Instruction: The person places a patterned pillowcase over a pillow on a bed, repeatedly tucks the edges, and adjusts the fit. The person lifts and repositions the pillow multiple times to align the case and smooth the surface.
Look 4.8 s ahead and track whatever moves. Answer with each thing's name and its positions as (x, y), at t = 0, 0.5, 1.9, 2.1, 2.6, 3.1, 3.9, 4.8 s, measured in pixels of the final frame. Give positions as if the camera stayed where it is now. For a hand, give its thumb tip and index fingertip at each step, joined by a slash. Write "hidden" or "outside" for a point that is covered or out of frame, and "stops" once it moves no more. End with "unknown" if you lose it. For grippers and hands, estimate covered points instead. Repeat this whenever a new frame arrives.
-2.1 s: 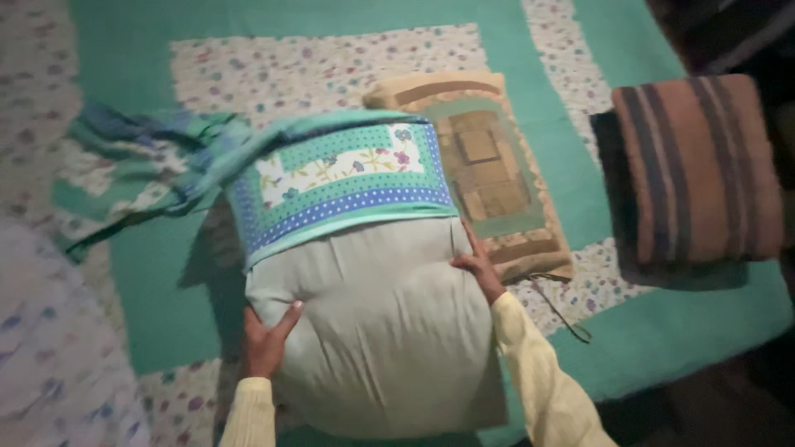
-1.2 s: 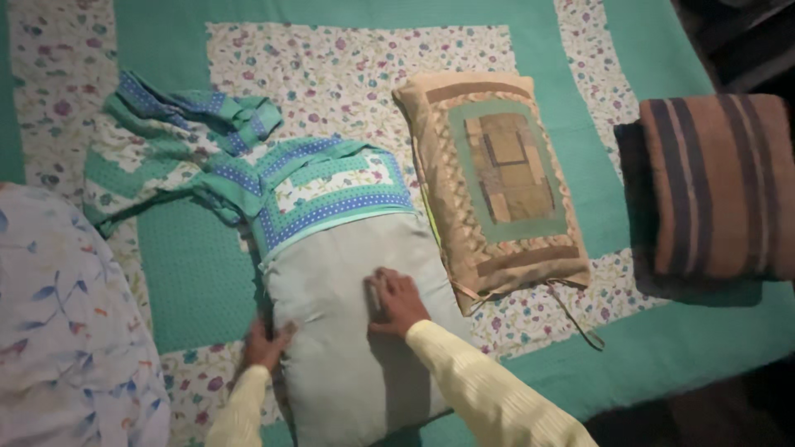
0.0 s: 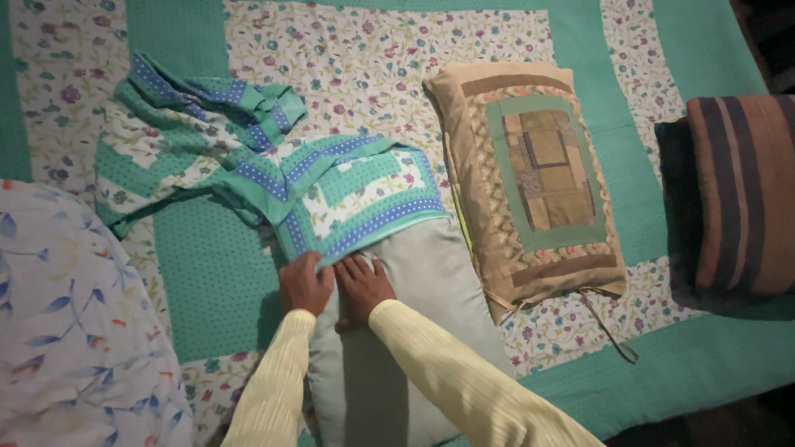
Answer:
grey pillow: (404, 298) (414, 296) (399, 342) (406, 359) (398, 366) (434, 354) (439, 359) (430, 384)
teal floral pillowcase with blue border: (354, 199) (354, 201) (367, 224) (368, 243) (371, 234) (364, 238) (376, 244) (379, 245)
left hand: (325, 264)/(318, 260) (322, 293)/(318, 285) (312, 334)/(310, 316) (312, 353)/(309, 338) (305, 336)/(300, 324) (296, 336)/(289, 325) (324, 366)/(320, 365) (389, 367)/(380, 353)
right hand: (343, 329)/(338, 264) (349, 308)/(349, 262) (464, 278)/(464, 268) (473, 299)/(473, 289) (474, 278)/(471, 261) (360, 383)/(361, 331) (359, 356)/(357, 333) (475, 316)/(488, 306)

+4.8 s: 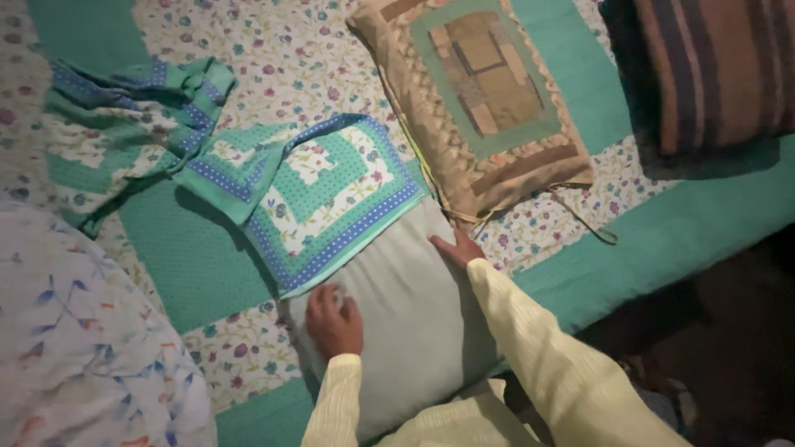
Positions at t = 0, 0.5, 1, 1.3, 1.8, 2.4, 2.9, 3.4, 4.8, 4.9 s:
grey pillow: (397, 310) (375, 367) (308, 445) (284, 444) (262, 402) (348, 317) (348, 311) (346, 305) (372, 346) (379, 359)
teal floral pillowcase with blue border: (320, 192) (296, 183) (270, 213) (230, 245) (183, 245) (285, 171) (304, 174) (305, 172) (323, 217) (332, 228)
left hand: (347, 298)/(336, 286) (341, 229)/(329, 212) (264, 314)/(256, 302) (204, 365)/(197, 355) (204, 382)/(134, 369) (244, 308)/(229, 303) (291, 270)/(274, 255) (277, 250)/(276, 233) (281, 353)/(271, 335) (297, 364)/(281, 341)
right hand: (434, 242)/(451, 233) (343, 342)/(338, 291) (272, 338)/(285, 303) (261, 360)/(253, 332) (309, 322)/(310, 317) (402, 243)/(426, 226) (358, 241)/(348, 217) (353, 224)/(330, 219) (435, 275)/(428, 252) (440, 293)/(433, 269)

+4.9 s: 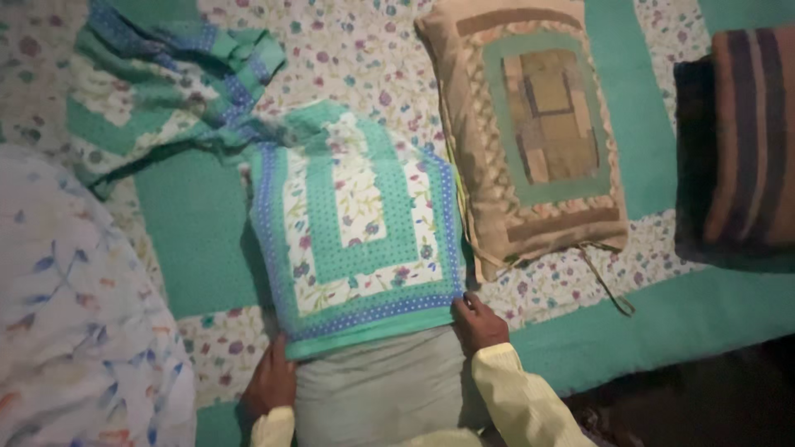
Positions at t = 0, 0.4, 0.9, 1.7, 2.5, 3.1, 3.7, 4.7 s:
grey pillow: (379, 379) (379, 385) (382, 368) (390, 294) (371, 301) (369, 336) (288, 315) (275, 354)
teal floral pillowcase with blue border: (358, 230) (364, 240) (368, 228) (373, 165) (320, 149) (295, 186) (221, 171) (243, 194)
left hand: (293, 362)/(280, 335) (295, 367)/(286, 342) (307, 341)/(283, 318) (312, 262)/(292, 234) (348, 228)/(340, 223) (327, 291)/(312, 283) (223, 318)/(213, 304) (341, 290)/(334, 283)
right hand: (456, 324)/(455, 299) (462, 338)/(459, 318) (461, 325)/(474, 299) (372, 361)/(392, 299) (326, 293)/(342, 221) (336, 295)/(332, 265) (345, 286)/(369, 262) (350, 293)/(368, 258)

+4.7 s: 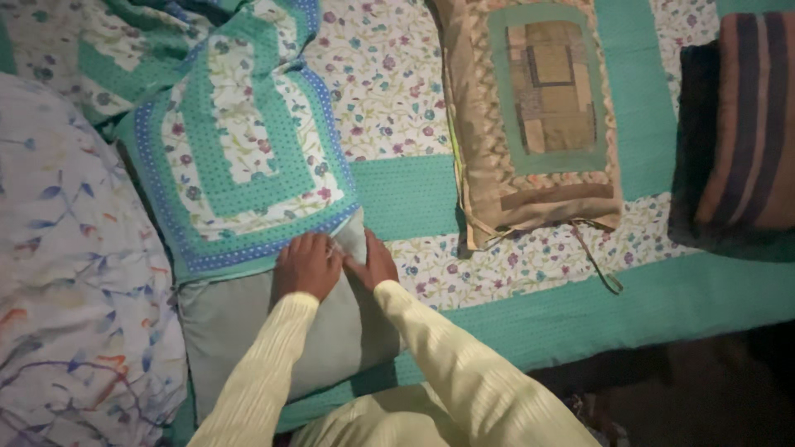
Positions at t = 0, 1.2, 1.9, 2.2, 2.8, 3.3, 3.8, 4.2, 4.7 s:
grey pillow: (267, 310) (274, 310) (299, 306) (346, 317) (394, 264) (384, 169) (384, 131) (376, 226) outside
teal floral pillowcase with blue border: (242, 149) (256, 147) (268, 132) (291, 129) (339, 102) (362, 98) (378, 204) (372, 71) (377, 175)
left hand: (336, 251)/(329, 244) (354, 252)/(355, 251) (193, 273)/(197, 261) (218, 279)/(224, 266) (230, 199)/(238, 195) (294, 174)/(301, 171) (222, 127)/(227, 122) (181, 90)/(188, 88) (220, 83)/(221, 81)
right hand: (346, 258)/(366, 225) (368, 263)/(381, 248) (387, 231)/(383, 219) (437, 213)/(424, 203) (527, 168)/(517, 159) (503, 132)/(496, 128) (526, 122)/(521, 122) (529, 108)/(525, 112) (506, 61)/(503, 69)

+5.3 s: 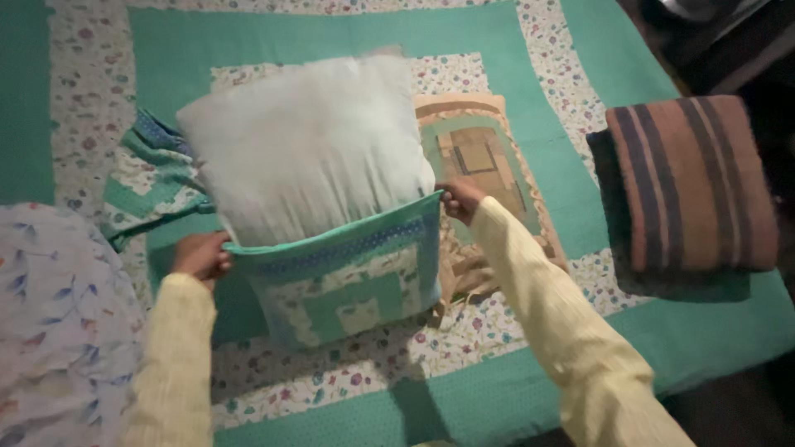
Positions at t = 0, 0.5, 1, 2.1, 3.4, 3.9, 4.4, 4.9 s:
grey pillow: (317, 161) (310, 177) (323, 208) (337, 205) (324, 198) (299, 192) (219, 286) (358, 328)
teal floral pillowcase with blue border: (348, 279) (333, 353) (325, 334) (311, 301) (368, 292) (345, 293) (364, 248) (363, 202)
left hand: (229, 232)/(230, 241) (187, 269)/(185, 284) (258, 275)/(258, 265) (255, 246)/(254, 241) (390, 234)/(384, 235) (374, 226)/(363, 220) (251, 230)/(238, 239) (293, 335)/(289, 335)
right hand: (439, 186)/(440, 191) (463, 232)/(456, 241) (318, 257)/(315, 235) (299, 208)/(301, 187) (401, 222)/(401, 218) (377, 323)/(403, 295) (395, 215)/(391, 190) (337, 297)/(332, 258)

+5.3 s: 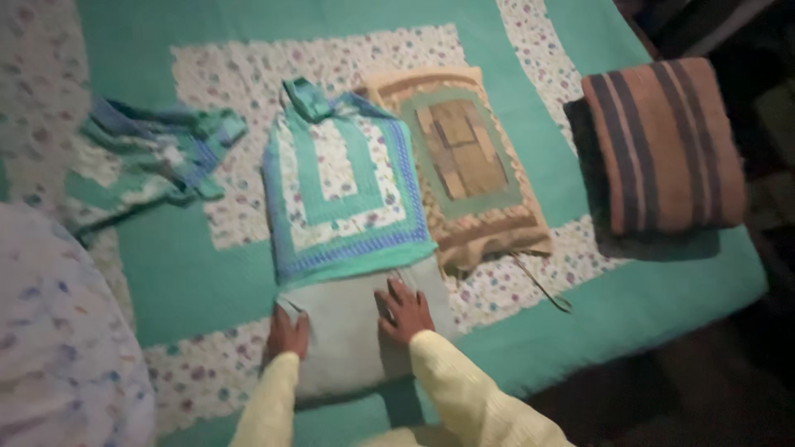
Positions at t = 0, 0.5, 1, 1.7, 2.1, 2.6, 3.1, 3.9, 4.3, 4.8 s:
grey pillow: (354, 323) (371, 322) (354, 325) (368, 320) (367, 330) (370, 338) (355, 367) (375, 410) (361, 384) (294, 139)
teal floral pillowcase with blue border: (348, 186) (348, 186) (341, 182) (351, 180) (352, 186) (351, 190) (353, 231) (359, 272) (340, 248) (323, 236)
left hand: (306, 310)/(273, 296) (331, 310)/(314, 289) (308, 285)/(298, 271) (306, 266)/(307, 259) (290, 302)/(279, 287) (284, 303)/(283, 309) (236, 318)/(250, 322) (254, 359)/(261, 359) (253, 257)/(252, 253) (163, 143)/(151, 125)
right hand: (380, 322)/(379, 290) (429, 281)/(432, 263) (361, 282)/(354, 263) (414, 242)/(408, 228) (435, 266)/(441, 245) (440, 266)/(445, 258) (448, 259)/(450, 266) (462, 320)/(460, 316) (458, 261)/(457, 260) (446, 213)/(444, 214)

